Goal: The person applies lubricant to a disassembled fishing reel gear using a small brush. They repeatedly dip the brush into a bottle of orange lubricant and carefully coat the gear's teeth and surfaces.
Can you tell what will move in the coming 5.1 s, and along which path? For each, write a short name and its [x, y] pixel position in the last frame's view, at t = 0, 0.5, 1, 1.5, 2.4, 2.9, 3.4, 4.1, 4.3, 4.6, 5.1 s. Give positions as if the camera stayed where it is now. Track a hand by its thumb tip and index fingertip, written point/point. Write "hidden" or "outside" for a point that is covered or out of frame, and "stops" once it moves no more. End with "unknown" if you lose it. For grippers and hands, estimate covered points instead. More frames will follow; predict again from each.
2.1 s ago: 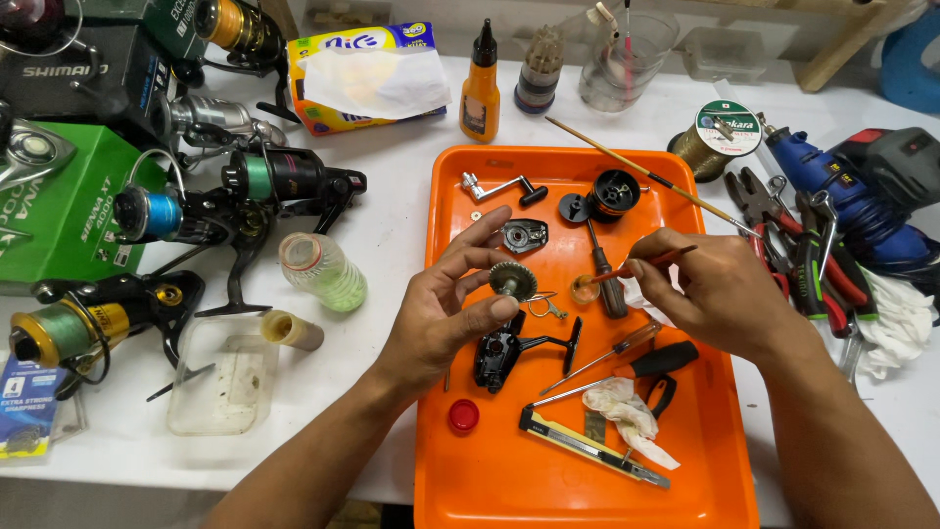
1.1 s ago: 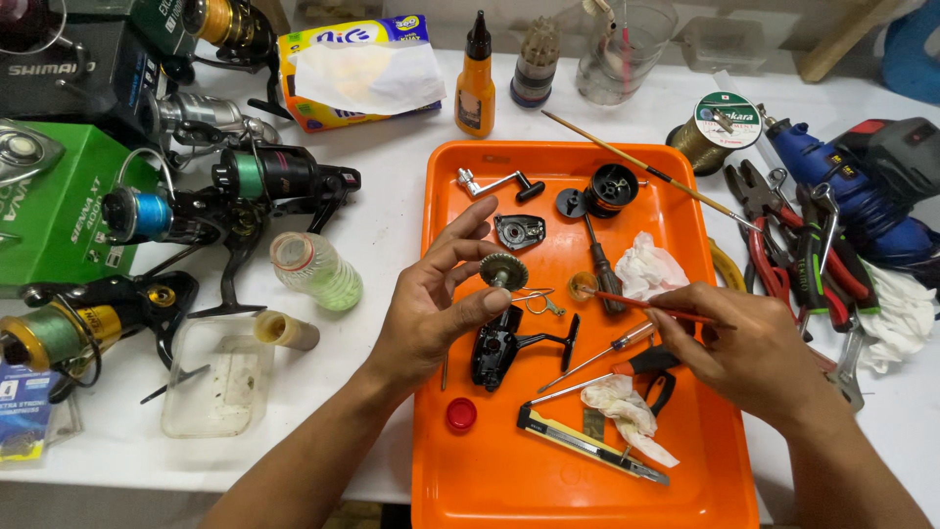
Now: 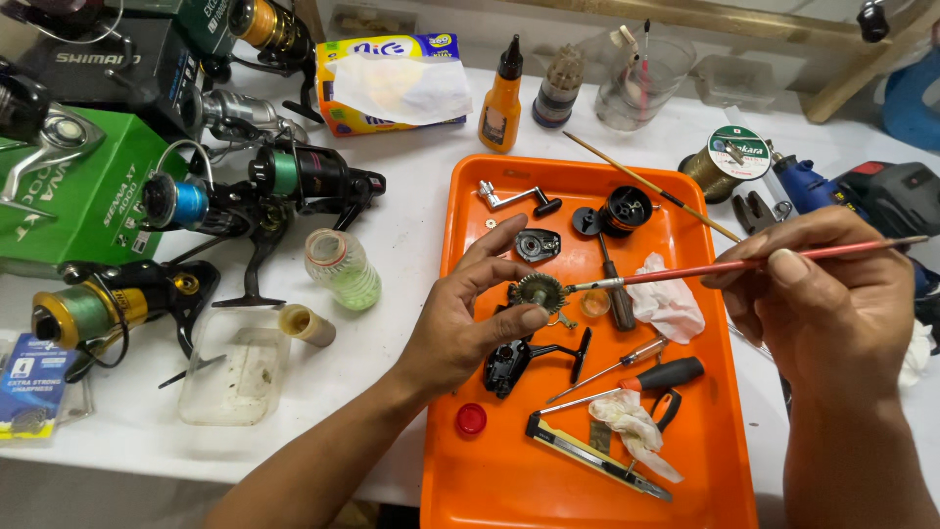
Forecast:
red-handled small paintbrush: [742, 264] [727, 261] [729, 266] [739, 277] [733, 294] [737, 308] [734, 278] [715, 263] [721, 259] [735, 294] [694, 371]
right hand: [781, 260]/[764, 260] [764, 256]/[751, 256] [768, 268]/[753, 260] [779, 276]/[762, 268] [765, 296]/[743, 287] [759, 313]/[740, 298] [770, 269]/[746, 269] [766, 248]/[742, 261] [774, 241]/[747, 255] [792, 300]/[785, 291] [700, 384]/[701, 355]

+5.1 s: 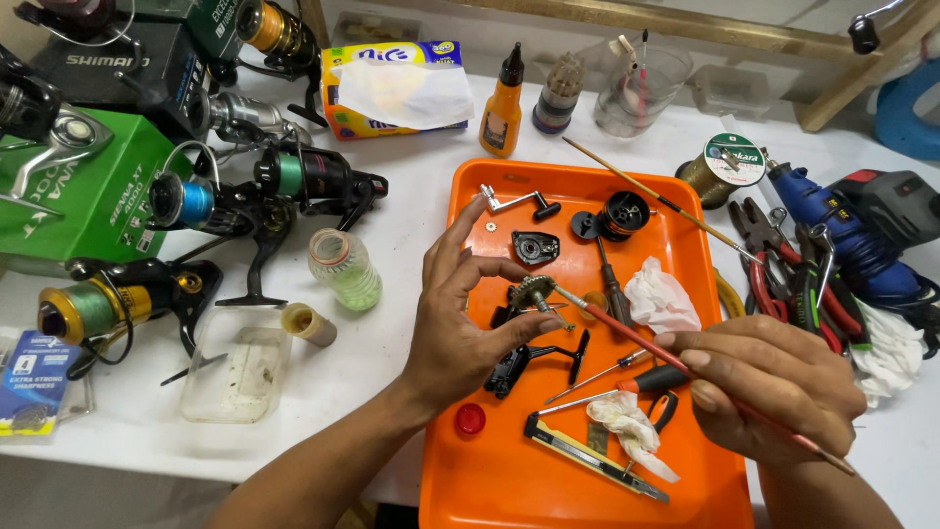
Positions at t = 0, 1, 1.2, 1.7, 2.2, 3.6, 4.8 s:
round metal reel gear with shaft: [535, 292] [526, 277] [526, 277] [523, 274] [529, 287] [538, 291] [531, 283]
red-handled small paintbrush: [687, 369] [705, 305] [722, 296] [691, 305] [723, 277] stops
left hand: [555, 321]/[526, 284] [521, 293]/[528, 265] [521, 293]/[529, 266] [514, 288]/[525, 268] [528, 310]/[533, 282] [541, 313]/[534, 284] [523, 299]/[534, 276]
right hand: [692, 382]/[694, 354] [747, 302]/[731, 300] [764, 293]/[748, 299] [735, 303]/[717, 302] [772, 262]/[752, 282] stops

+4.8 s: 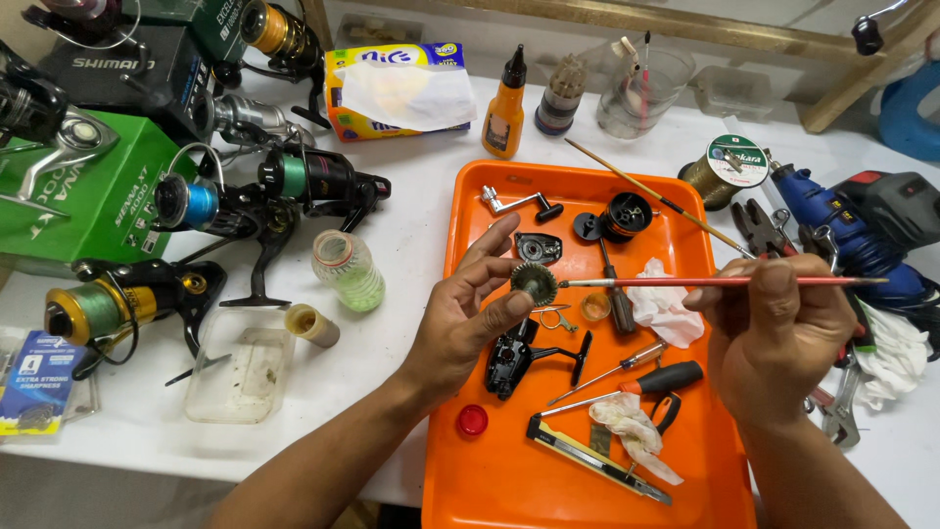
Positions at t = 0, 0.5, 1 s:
red-handled small paintbrush: [720, 282] [698, 288] [695, 300]
left hand: [525, 301]/[537, 278] [516, 289]/[529, 276] [509, 283]/[529, 270]
right hand: [772, 265]/[755, 288] [746, 283]/[729, 284] [741, 295]/[728, 292]

